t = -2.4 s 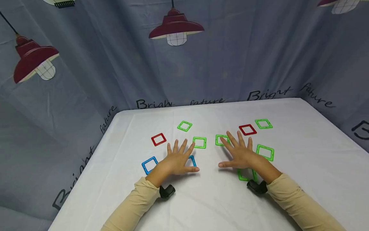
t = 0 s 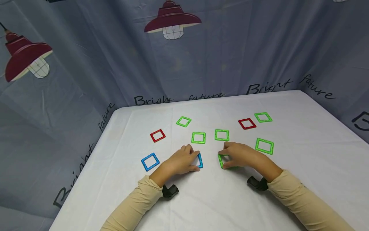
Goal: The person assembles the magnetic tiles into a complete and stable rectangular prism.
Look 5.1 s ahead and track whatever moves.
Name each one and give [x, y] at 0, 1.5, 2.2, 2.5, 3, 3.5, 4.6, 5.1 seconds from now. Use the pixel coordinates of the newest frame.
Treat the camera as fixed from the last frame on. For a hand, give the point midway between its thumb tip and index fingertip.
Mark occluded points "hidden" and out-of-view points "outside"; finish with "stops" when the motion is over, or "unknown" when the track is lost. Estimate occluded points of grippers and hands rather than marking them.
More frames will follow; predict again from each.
green square magnetic tile: [227, 161] [215, 159] stops
blue square magnetic tile: [150, 162] [150, 162] [150, 162] [150, 162] [151, 160] [155, 160] [182, 157] [188, 157]
left hand: [204, 161] [207, 159] [206, 160] [197, 159] [160, 159] [163, 159] [190, 159] [195, 158]
right hand: [226, 162] [212, 160] stops

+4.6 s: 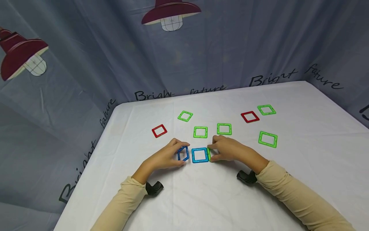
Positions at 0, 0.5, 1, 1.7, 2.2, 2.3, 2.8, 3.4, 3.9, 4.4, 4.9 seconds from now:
green square magnetic tile: [217, 154] [217, 154] [217, 154] [216, 154] [210, 157] stops
blue square magnetic tile: [183, 153] [190, 153] [191, 152] [191, 152] [184, 155] stops
red and green square magnetic tile: [159, 131] [159, 131] [159, 131] [159, 131] [159, 131] [159, 131] [159, 131] [159, 131] [160, 133] [171, 136] [180, 138]
right hand: [214, 155] [214, 155] [214, 155] [214, 155] [207, 158] [205, 158] [191, 139] [167, 130] [167, 132] [178, 136] [190, 140]

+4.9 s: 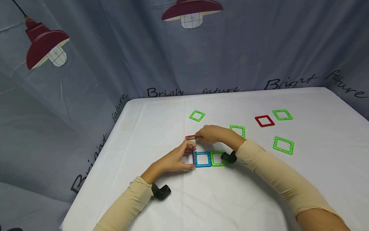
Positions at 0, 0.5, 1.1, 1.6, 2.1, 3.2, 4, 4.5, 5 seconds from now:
red and green square magnetic tile: [193, 137] [202, 140] [201, 146] stops
green square magnetic tile: [197, 116] [197, 116] [197, 116] [197, 116] [197, 116] [196, 115] [197, 116] [197, 118] [208, 122]
right hand: [202, 140] [212, 140] [210, 145] [210, 146] [209, 145] [203, 115] [204, 121] [203, 123] [214, 125]

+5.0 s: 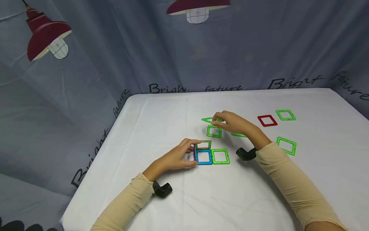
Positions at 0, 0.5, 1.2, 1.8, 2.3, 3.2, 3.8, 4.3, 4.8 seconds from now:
green square magnetic tile: [212, 121] [227, 131] [221, 143] stops
green square magnetic tile: [214, 132] [214, 132] [214, 132] [214, 132] [214, 132] [214, 132] [215, 130] [220, 133] [231, 139]
right hand: [217, 124] [230, 128] [222, 140] [220, 143] [219, 143] [218, 129] [214, 131] [220, 133] [231, 134]

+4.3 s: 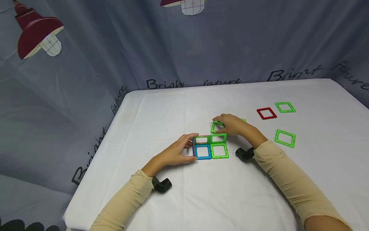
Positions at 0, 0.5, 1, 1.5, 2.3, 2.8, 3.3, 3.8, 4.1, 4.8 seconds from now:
green square magnetic tile: [219, 128] [229, 133] [231, 140] [229, 146] stops
right hand: [219, 127] [229, 129] [232, 134] [231, 139] [230, 142] [233, 139] [242, 124] [240, 122] [241, 126] [237, 127]

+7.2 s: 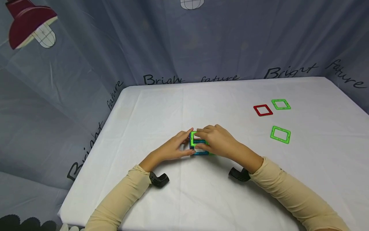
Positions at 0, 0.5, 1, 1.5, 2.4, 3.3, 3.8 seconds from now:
right hand: [200, 142] [202, 144] [206, 144] [204, 143] [219, 131] [262, 110] [263, 111]

